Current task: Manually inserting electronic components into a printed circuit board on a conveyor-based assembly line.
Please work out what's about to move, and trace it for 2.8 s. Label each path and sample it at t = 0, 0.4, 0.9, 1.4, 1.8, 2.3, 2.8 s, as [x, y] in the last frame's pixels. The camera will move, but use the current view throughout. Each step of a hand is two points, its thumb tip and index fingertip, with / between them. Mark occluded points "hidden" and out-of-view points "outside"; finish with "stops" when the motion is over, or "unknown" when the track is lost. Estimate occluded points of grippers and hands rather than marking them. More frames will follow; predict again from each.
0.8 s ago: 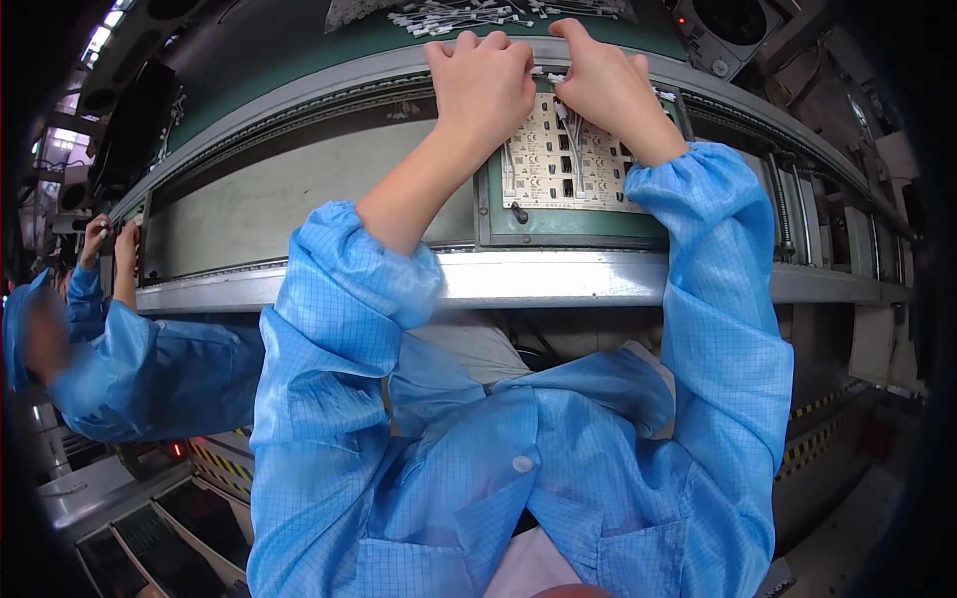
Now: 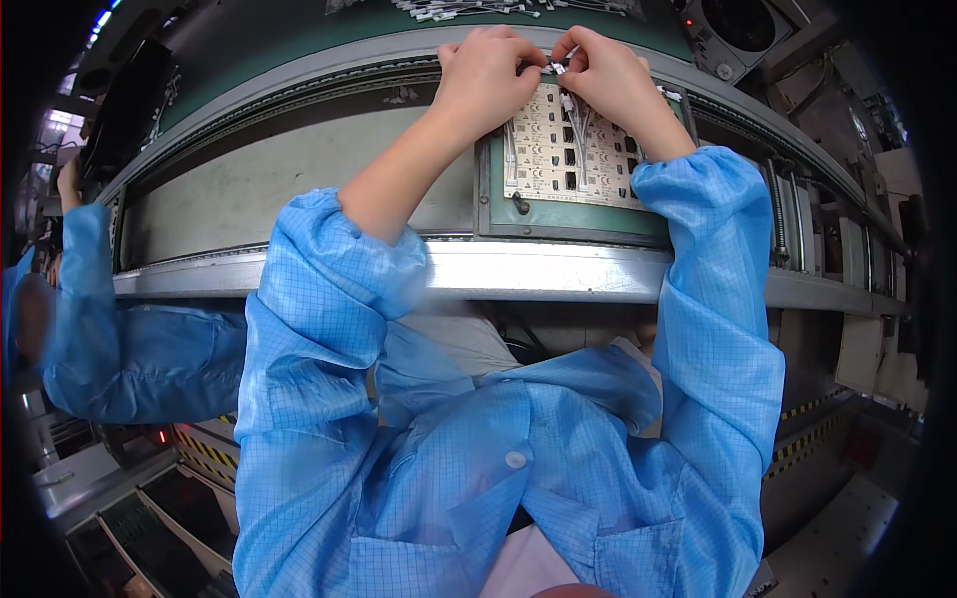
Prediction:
green carrier tray with cream circuit board: [577, 152] [577, 152] [577, 152] [577, 152] [619, 152] [619, 145] [772, 196]
left hand: [531, 68]/[533, 61] [508, 61]/[524, 61] [501, 60]/[507, 50] [504, 87]/[508, 63] [481, 53]/[489, 31] [450, 42]/[462, 30] [441, 51]/[454, 39]
right hand: [565, 75]/[560, 54] [570, 69]/[564, 56] [595, 43]/[585, 34] [629, 30]/[619, 22] [488, 124]/[488, 52] [472, 139]/[479, 46] [705, 178]/[749, 120]

